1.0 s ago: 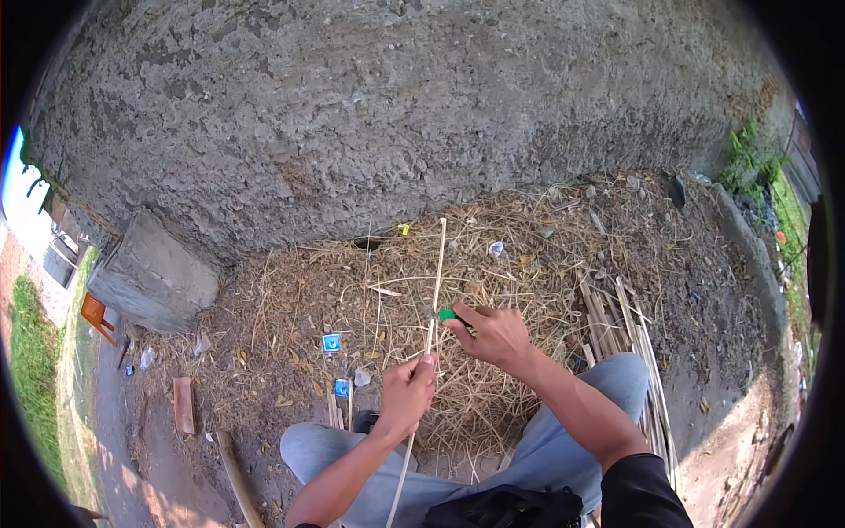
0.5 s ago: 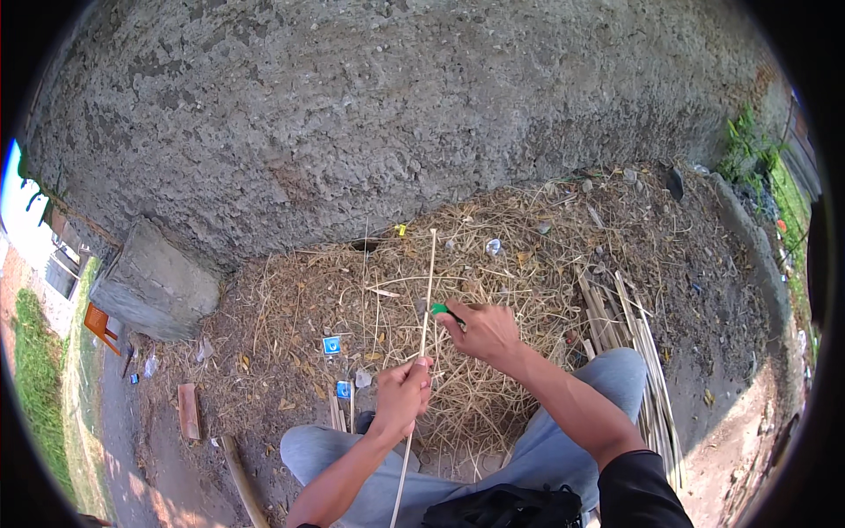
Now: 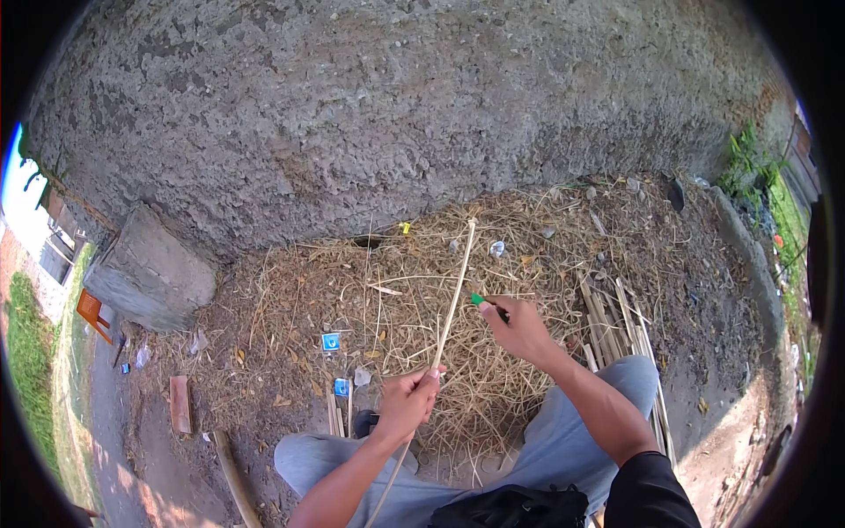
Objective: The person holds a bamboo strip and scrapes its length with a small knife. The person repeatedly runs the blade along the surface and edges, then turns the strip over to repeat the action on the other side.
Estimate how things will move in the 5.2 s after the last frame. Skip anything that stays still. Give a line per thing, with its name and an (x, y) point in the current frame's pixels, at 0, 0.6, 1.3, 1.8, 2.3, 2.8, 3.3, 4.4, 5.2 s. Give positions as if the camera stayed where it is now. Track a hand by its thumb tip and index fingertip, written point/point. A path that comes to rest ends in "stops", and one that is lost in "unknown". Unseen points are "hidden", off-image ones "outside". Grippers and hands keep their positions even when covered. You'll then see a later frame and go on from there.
long thin bamboo strip: (433, 375) (431, 364) (434, 362) (435, 358) (439, 359) (435, 372) (431, 397) (422, 342) (367, 287)
green utility knife: (486, 305) (458, 336) (455, 346) (464, 322) (474, 308) (477, 304) (489, 286) (535, 261) (547, 266)
left hand: (435, 375)/(442, 371) (433, 353)/(443, 355) (436, 349)/(442, 363) (438, 345)/(448, 348) (441, 353)/(451, 348) (437, 370)/(449, 367) (433, 397)/(444, 397) (415, 349)/(423, 358) (394, 275)/(389, 279)
right hand: (487, 305)/(494, 314) (462, 346)/(465, 326) (461, 353)/(458, 338) (465, 332)/(464, 320) (469, 322)/(471, 311) (476, 308)/(478, 300) (487, 286)/(490, 282) (528, 238)/(509, 250) (561, 233)/(534, 235)

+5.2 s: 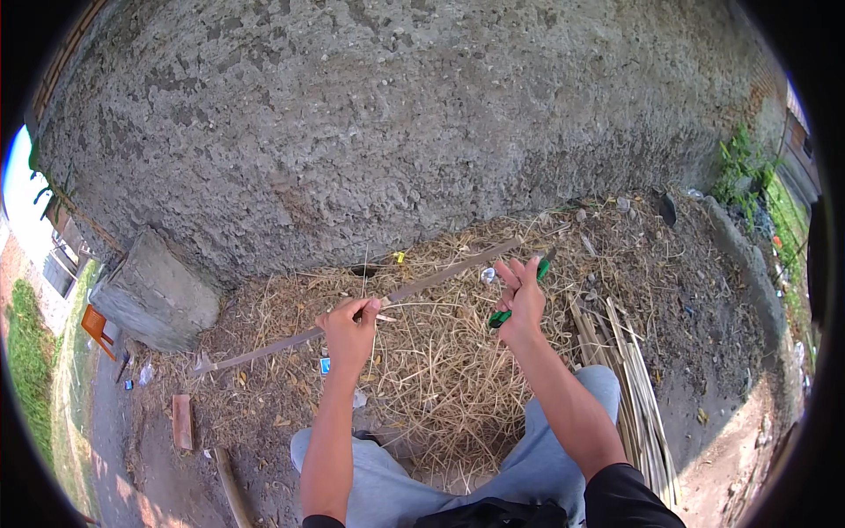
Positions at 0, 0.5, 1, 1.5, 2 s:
long thin bamboo strip: (354, 314) (355, 318) (368, 332) (399, 338) (398, 322)
green utility knife: (523, 290) (528, 291) (533, 288) (557, 285) (569, 282)
left hand: (377, 304)/(374, 307) (381, 310)/(379, 313) (395, 325)/(394, 320) (392, 315)/(384, 300) (375, 324)/(370, 328)
right hand: (534, 259)/(511, 262) (529, 266)/(515, 277) (544, 259)/(520, 268) (562, 261)/(546, 263) (580, 259)/(565, 259)

